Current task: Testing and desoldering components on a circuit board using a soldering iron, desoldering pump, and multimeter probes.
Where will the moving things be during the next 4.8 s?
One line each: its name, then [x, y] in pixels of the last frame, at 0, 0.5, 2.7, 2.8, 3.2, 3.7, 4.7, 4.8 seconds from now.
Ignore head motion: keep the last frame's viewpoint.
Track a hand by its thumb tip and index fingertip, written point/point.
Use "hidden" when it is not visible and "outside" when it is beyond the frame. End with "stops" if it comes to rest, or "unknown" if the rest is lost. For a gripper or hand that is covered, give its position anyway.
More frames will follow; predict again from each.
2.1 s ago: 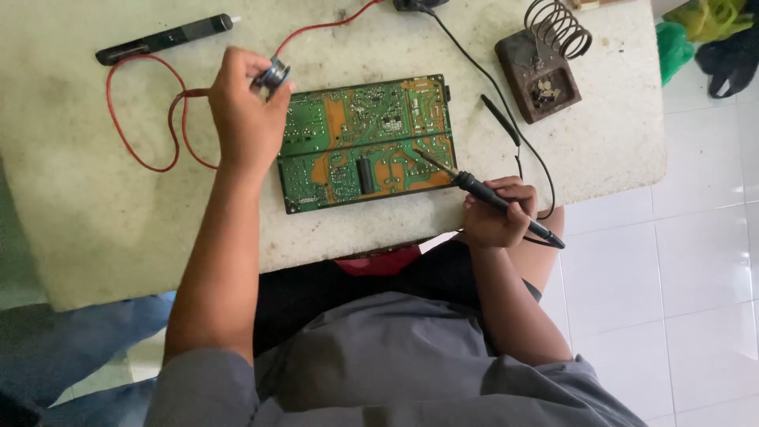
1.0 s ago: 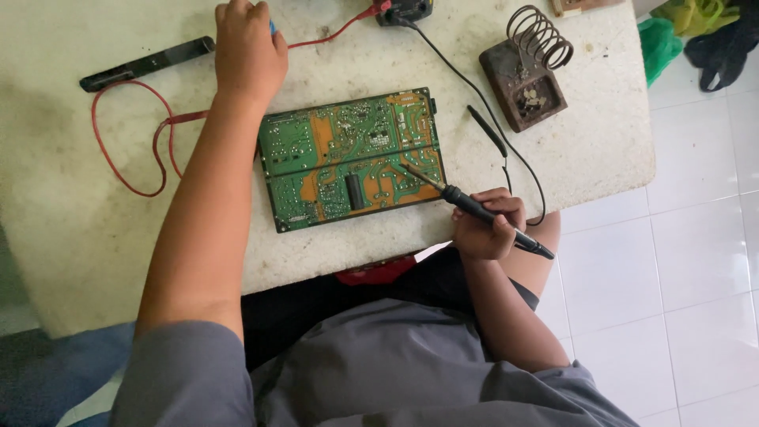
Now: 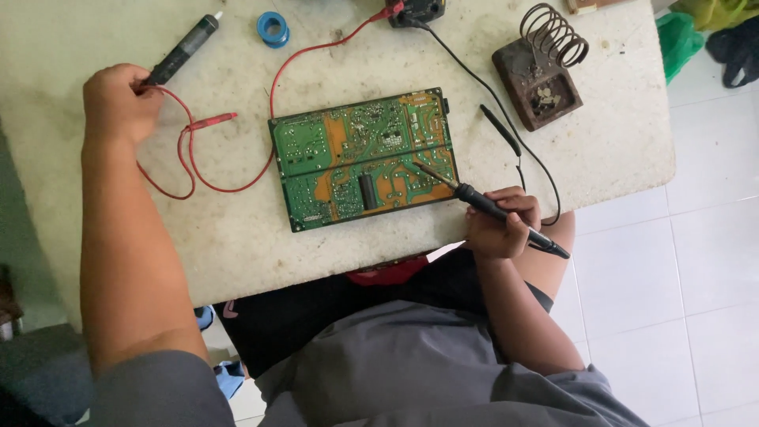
black and silver desoldering pump: [176, 58] [196, 61] hidden [160, 116] [257, 233] [294, 239] stops
left hand: [150, 90]/[152, 83] [130, 79]/[132, 46] unknown

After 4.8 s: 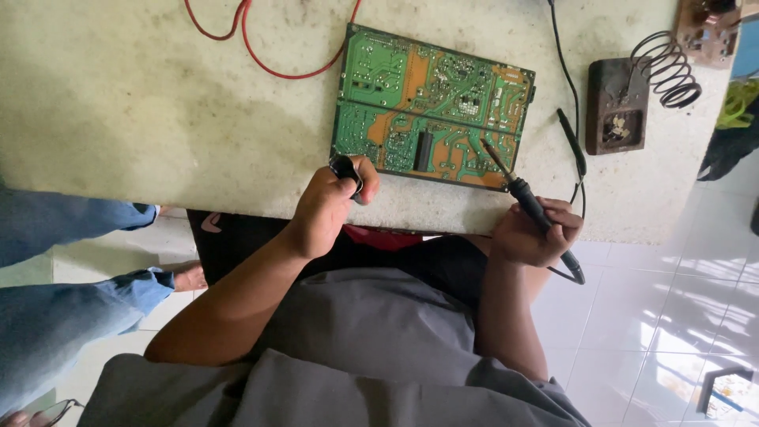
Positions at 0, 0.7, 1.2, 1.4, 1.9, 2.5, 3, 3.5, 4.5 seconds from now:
black and silver desoldering pump: [347, 173] [323, 150] [410, 109] [419, 116] [436, 106] [442, 105] [399, 137] [434, 227] [377, 191]
black-handled soldering iron: [529, 203] [542, 185] [532, 207] [535, 206] [526, 195] [526, 191] [542, 196] stops
left hand: [354, 188]/[369, 199] [342, 154]/[331, 147] [432, 113]/[425, 105] [440, 119]/[432, 112] [455, 109]/[448, 102] [461, 113]/[460, 101] [418, 157]/[414, 152] [443, 260]/[434, 242] [402, 203]/[399, 196]
right hand: [560, 226]/[553, 221] [557, 216]/[556, 197] [542, 221]/[542, 223] [543, 219]/[543, 223] [526, 199]/[531, 203] [527, 196]/[533, 204] [545, 208]/[551, 211] stops

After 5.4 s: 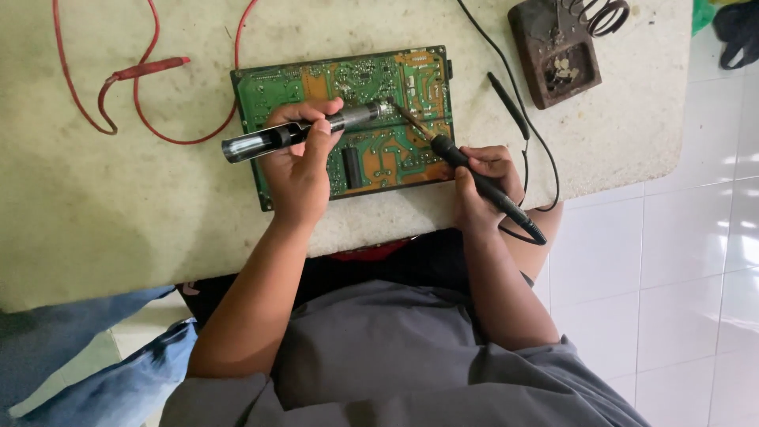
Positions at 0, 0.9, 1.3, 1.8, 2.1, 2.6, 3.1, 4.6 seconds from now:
black and silver desoldering pump: [304, 129] [311, 126] [310, 126] [291, 134] [260, 209] [312, 237] [337, 230] [331, 147]
black-handled soldering iron: [460, 164] [458, 162] [458, 163] [471, 163] [482, 161] [485, 161] [483, 161] [485, 178]
left hand: [325, 120]/[317, 120] [333, 115]/[325, 115] [331, 116]/[324, 116] [309, 122]/[306, 122] [269, 243]/[287, 211] [286, 275]/[340, 244] [344, 236]/[336, 211] [358, 149]/[350, 132]
right hand: [458, 164]/[470, 165] [456, 164]/[469, 165] [455, 163]/[469, 165] [469, 165]/[480, 169] [488, 171]/[497, 172] [491, 171]/[499, 173] [491, 171]/[500, 172] [480, 176]/[492, 176]

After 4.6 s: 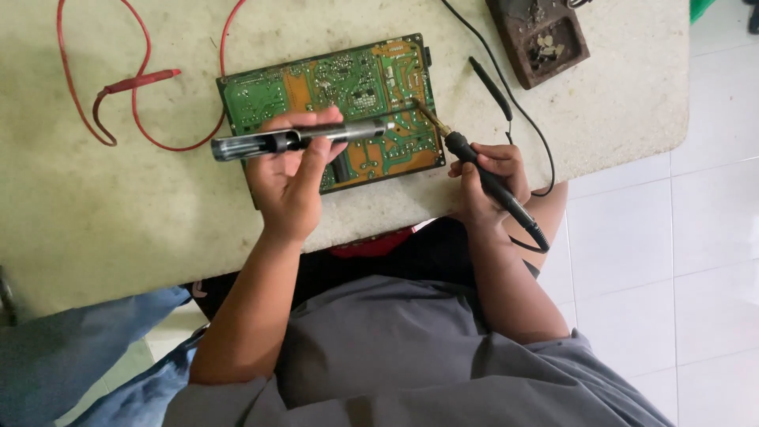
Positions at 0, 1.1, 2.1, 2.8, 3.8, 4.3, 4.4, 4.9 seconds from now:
black and silver desoldering pump: [301, 139] [309, 121] [335, 237] [280, 211] [268, 205] [311, 164] [316, 163] [332, 158]
black-handled soldering iron: [471, 163] [477, 159] [479, 163] [480, 167] [481, 170] [494, 195] stops
left hand: [327, 139]/[319, 123] [334, 115]/[327, 112] [338, 242]/[339, 211] [300, 214]/[299, 207] [295, 209]/[288, 192] [334, 167]/[325, 153] [339, 165]/[329, 152] [354, 157]/[344, 146]
right hand: [466, 161]/[478, 160] [472, 162]/[483, 161] [477, 167]/[489, 167] [483, 171]/[493, 165] [478, 176]/[488, 165] [494, 194]/[506, 198] [495, 199]/[507, 204] [489, 193]/[500, 198]

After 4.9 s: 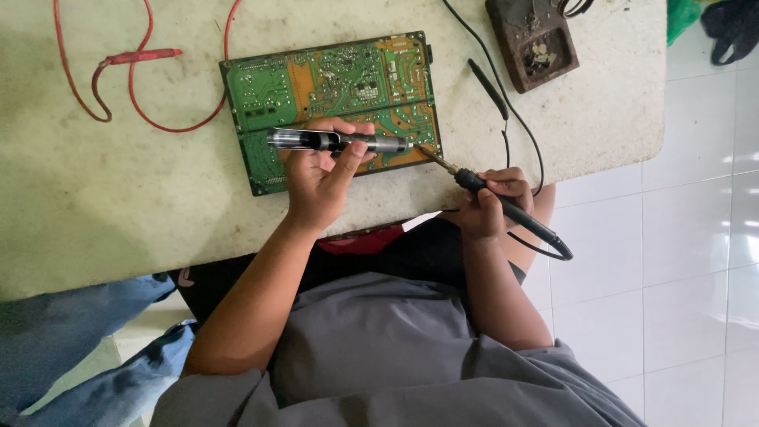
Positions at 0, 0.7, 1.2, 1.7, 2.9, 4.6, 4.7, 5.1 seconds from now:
black and silver desoldering pump: [338, 142] [288, 158] [280, 226] [277, 192] [288, 143] hidden hidden hidden
black-handled soldering iron: [487, 192] [490, 193] [464, 175] [461, 177] [451, 188] [462, 184] stops
left hand: [360, 142]/[350, 131] [314, 154]/[312, 151] [242, 271]/[303, 232] [284, 195]/[303, 211] [299, 144]/[292, 141] unknown
right hand: [483, 189]/[494, 195] [495, 195]/[499, 196] [467, 183]/[468, 175] [467, 187]/[467, 173] [446, 182]/[453, 185] [475, 189]/[468, 180] [473, 191]/[471, 184] [475, 192]/[471, 185]

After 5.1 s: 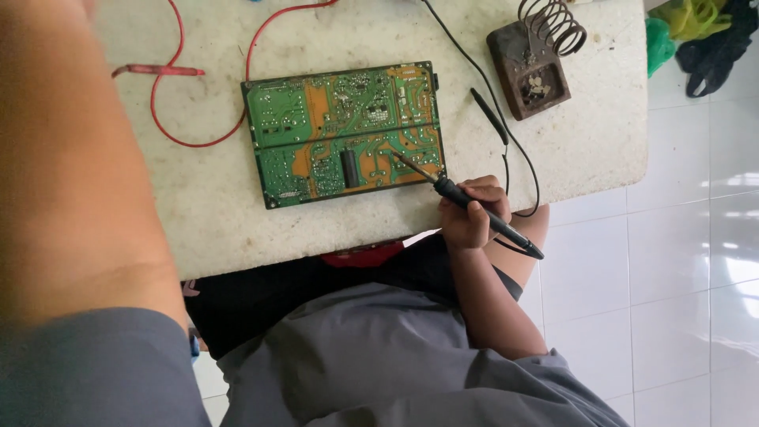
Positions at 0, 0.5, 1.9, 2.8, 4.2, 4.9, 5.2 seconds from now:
black-handled soldering iron: [461, 199] [462, 200] [556, 59] [549, 78] stops
red multimeter probe: [164, 70] [164, 70] [164, 70] [164, 70] [171, 95] stops
black multimeter probe: [490, 115] [490, 115] [490, 115] [490, 115] [477, 162] [475, 136] [466, 147]
right hand: [471, 206]/[468, 199] [471, 206]/[464, 195] [560, 43]/[569, 48] [482, 121]/[479, 97] [476, 191]/[475, 168] [481, 148]/[478, 123] [432, 204]/[447, 177]

